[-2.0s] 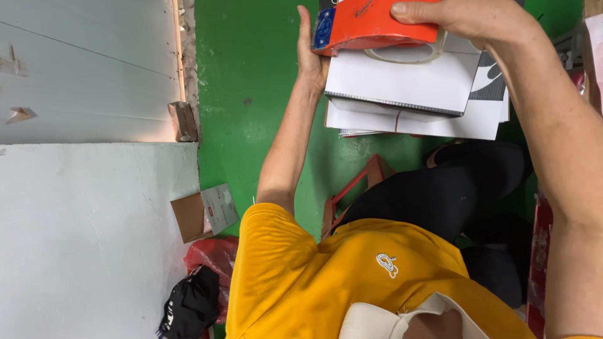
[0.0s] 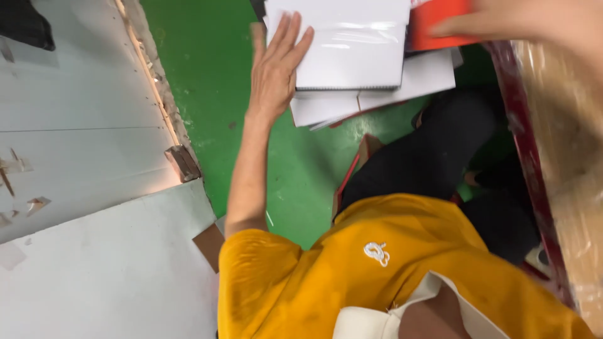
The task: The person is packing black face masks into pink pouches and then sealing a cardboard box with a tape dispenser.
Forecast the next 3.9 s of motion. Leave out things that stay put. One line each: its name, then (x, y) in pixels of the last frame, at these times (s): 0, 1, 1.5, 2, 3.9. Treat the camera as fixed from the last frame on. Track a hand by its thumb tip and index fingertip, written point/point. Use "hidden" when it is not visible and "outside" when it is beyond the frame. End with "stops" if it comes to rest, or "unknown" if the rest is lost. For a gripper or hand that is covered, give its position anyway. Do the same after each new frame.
orange tape dispenser: (443, 24) outside stops
small cardboard box: (351, 42) (308, 23) (285, 7) (288, 5) (285, 28)
left hand: (291, 55)/(309, 27) (306, 96)/(277, 28) (333, 82)/(324, 82) (306, 48)/(304, 16) (558, 58)/outside
right hand: (449, 32)/(488, 33) (388, 56)/(380, 51) (339, 27)/(331, 10) outside outside

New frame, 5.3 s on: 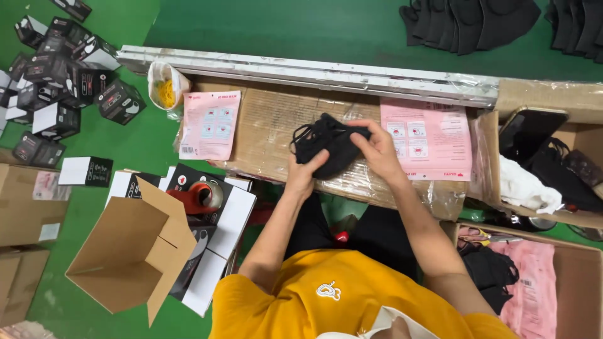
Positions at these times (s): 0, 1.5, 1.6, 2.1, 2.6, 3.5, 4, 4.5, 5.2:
stack of black masks: (327, 146) (344, 172) (349, 168) (333, 163) (322, 165) (332, 161) (369, 203) (508, 244) (423, 172)
pink mask pouch: (427, 139) (427, 139) (427, 139) (427, 139) (427, 139) (427, 139) (427, 139) (426, 163) (391, 175)
left hand: (327, 155)/(319, 134) (339, 184)/(336, 168) (346, 178)/(340, 167) (311, 149)/(331, 149) (318, 155)/(333, 152) (317, 148)/(337, 147) (356, 209)/(365, 202) (427, 181)/(426, 170) (411, 178)/(416, 143)
right hand: (353, 136)/(349, 124) (337, 172)/(343, 150) (335, 178)/(345, 153) (349, 184)/(368, 155) (321, 176)/(337, 149) (324, 175)/(330, 149) (364, 220)/(394, 163) (502, 250)/(543, 249) (418, 189)/(434, 174)

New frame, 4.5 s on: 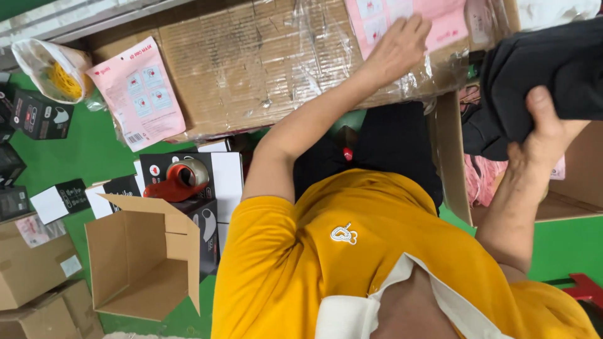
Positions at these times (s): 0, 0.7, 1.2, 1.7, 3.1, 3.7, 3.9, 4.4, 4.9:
stack of black masks: (537, 85) (431, 34) (405, 60) hidden hidden hidden hidden hidden hidden
stack of black masks: hidden hidden outside outside outside (287, 75) (296, 81) (292, 70) (308, 59)
pink mask pouch: (407, 24) (369, 72) (382, 71) (368, 75) (174, 89) stops
left hand: (423, 45)/(419, 31) (414, 50)/outside (377, 96)/(365, 2) (358, 53)/(359, 39) (161, 81)/(103, 68) (309, 97)/(240, 37) (318, 99)/(255, 43) (291, 69)/(251, 37) (227, 92)/(250, 64)
right hand: (533, 94)/(579, 73) (428, 61)/(449, 31) (407, 84)/(399, 52) (377, 62)/(382, 21) outside (327, 95)/(303, 23) (313, 89)/(305, 41) (323, 59)/(320, 39) (330, 49)/(326, 30)

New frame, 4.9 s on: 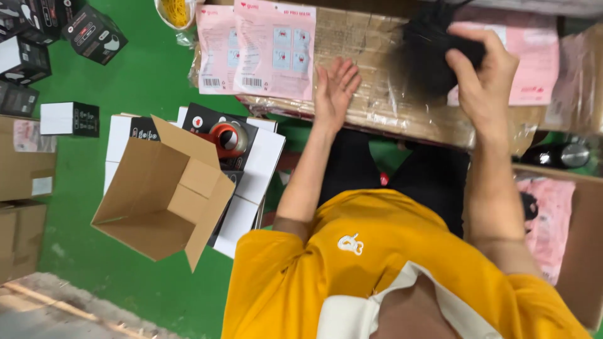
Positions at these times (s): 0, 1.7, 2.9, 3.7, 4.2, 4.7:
stack of black masks: (435, 55) (572, 117) hidden hidden hidden hidden
pink mask pouch: (523, 61) hidden (500, 78) (472, 86) (294, 46) (305, 50)
right hand: (445, 59)/(452, 41) (547, 120)/(569, 110) (521, 111)/(514, 92) (490, 79)/(502, 82) unknown

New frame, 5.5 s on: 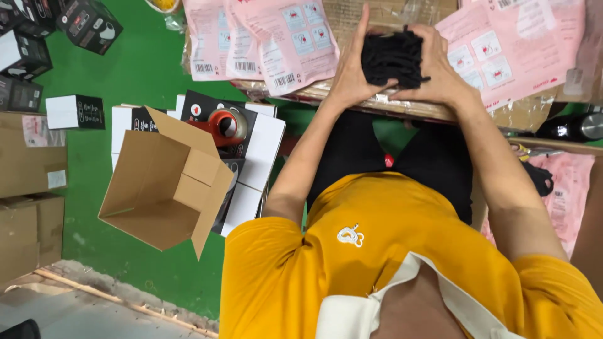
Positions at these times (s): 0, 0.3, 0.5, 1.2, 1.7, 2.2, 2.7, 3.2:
stack of black masks: (393, 59) (390, 47) (400, 40) (399, 57) (391, 80) (573, 83) (573, 98) (548, 49)
pink mask pouch: (499, 52) (499, 52) (499, 52) (499, 52) (499, 52) (484, 47) (485, 51) (471, 51)
left hand: (399, 82)/(365, 8) (383, 51)/(362, 3) (374, 61)/(353, 9) (369, 95)/(385, 57) (389, 90)/(388, 33) (517, 69)/(525, 41) (509, 98)/(515, 86) (532, 52)/outside
right hand: (390, 91)/(406, 36) (405, 60)/(414, 31) (435, 42)/(439, 19) (430, 45)/(437, 27) (384, 92)/(406, 33) (535, 97)/(557, 82) (543, 110)/(568, 95) (544, 67)/(560, 48)

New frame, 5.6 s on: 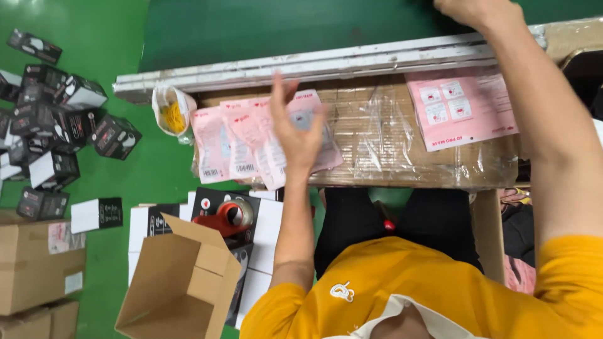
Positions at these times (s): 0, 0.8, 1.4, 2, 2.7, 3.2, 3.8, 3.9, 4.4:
stack of black masks: hidden (422, 178) (422, 169) (443, 170) (438, 193) outside (562, 185) (553, 181) (556, 160)
pink mask pouch: (462, 108) (462, 108) (462, 108) (462, 108) (462, 108) (474, 138) (479, 117) (480, 112) (483, 134)
left hand: (324, 109)/(273, 74) (425, 204)/(389, 142) (412, 176)/(386, 134) (370, 182)/(404, 151) (428, 197)/(445, 184) (480, 147)/(481, 141) (479, 155)/(480, 147) (484, 157)/(479, 150) (500, 148)/(501, 146)

